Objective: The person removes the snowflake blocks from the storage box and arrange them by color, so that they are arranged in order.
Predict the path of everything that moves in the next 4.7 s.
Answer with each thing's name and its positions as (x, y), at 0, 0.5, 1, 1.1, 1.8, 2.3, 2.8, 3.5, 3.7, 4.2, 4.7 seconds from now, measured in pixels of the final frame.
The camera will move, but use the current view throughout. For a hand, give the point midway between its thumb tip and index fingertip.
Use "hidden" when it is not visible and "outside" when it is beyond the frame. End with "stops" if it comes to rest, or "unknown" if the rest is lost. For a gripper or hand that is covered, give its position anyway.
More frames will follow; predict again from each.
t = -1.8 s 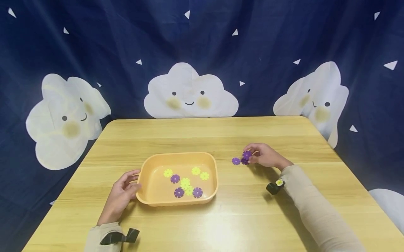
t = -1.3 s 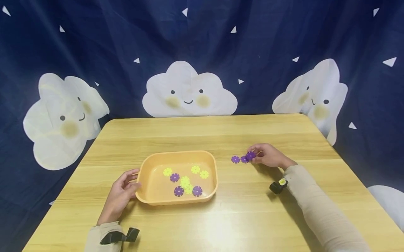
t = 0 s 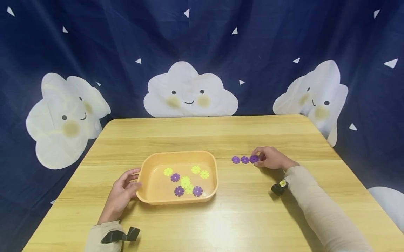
right hand: (253, 161) (252, 160) (243, 156) (240, 155) (221, 152) (206, 154) (192, 158) (183, 165) (180, 169) (176, 176) (175, 180)

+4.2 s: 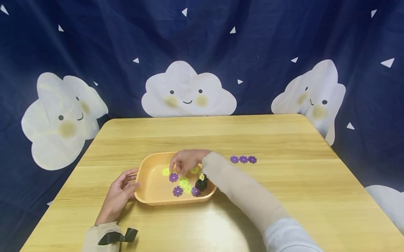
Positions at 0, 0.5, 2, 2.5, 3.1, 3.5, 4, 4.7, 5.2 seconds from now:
purple snowflake block: (174, 178) (174, 177) (179, 168) (188, 163) (200, 156) (209, 152) (220, 150) (234, 149) (245, 150)
right hand: (174, 176) (173, 180) (176, 170) (185, 165) (198, 157) (207, 154) (219, 152) (232, 151) (243, 151)

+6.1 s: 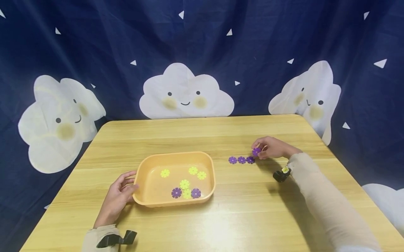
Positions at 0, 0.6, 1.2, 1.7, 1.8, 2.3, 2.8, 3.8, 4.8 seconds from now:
purple snowflake block: (256, 152) (261, 157) (260, 159) stops
right hand: (256, 154) (260, 159) (258, 161) (257, 162) (256, 161) (247, 154) (233, 150) (208, 156) (189, 167)

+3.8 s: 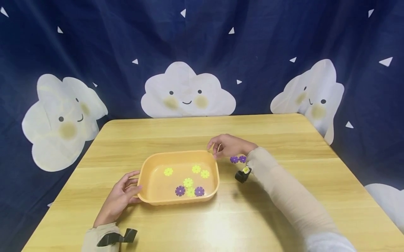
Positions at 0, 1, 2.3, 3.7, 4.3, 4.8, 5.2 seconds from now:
purple snowflake block: (181, 190) (181, 190) (180, 190) (177, 179) (176, 173) (183, 170) (190, 166)
right hand: (210, 155) (190, 166) (176, 190) (176, 181) (174, 175) (180, 172) (187, 167)

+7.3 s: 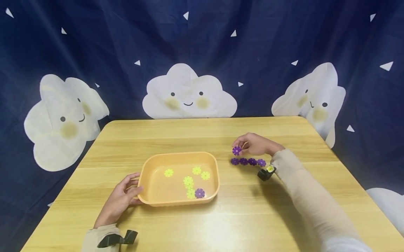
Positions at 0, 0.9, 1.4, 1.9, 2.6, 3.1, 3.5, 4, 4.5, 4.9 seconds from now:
purple snowflake block: (237, 150) (255, 151) (263, 155) (268, 158) (270, 161) stops
right hand: (236, 152) (254, 153) (262, 156) (268, 160) (269, 163) (268, 164) (266, 159) (255, 154) (244, 151) (235, 150)

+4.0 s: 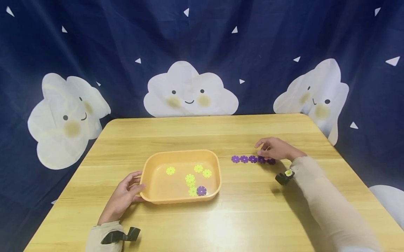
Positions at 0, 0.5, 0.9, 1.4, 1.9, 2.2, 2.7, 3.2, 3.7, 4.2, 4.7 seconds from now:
purple snowflake block: (201, 191) (201, 191) (201, 191) (201, 191) (201, 191) (201, 191) (201, 191) (201, 191) (201, 191) (199, 188) (192, 178)
right hand: (256, 152) (246, 149) (237, 148) (226, 150) (219, 152) (214, 156) (208, 157) (198, 166) (189, 181) (183, 185) (180, 172)

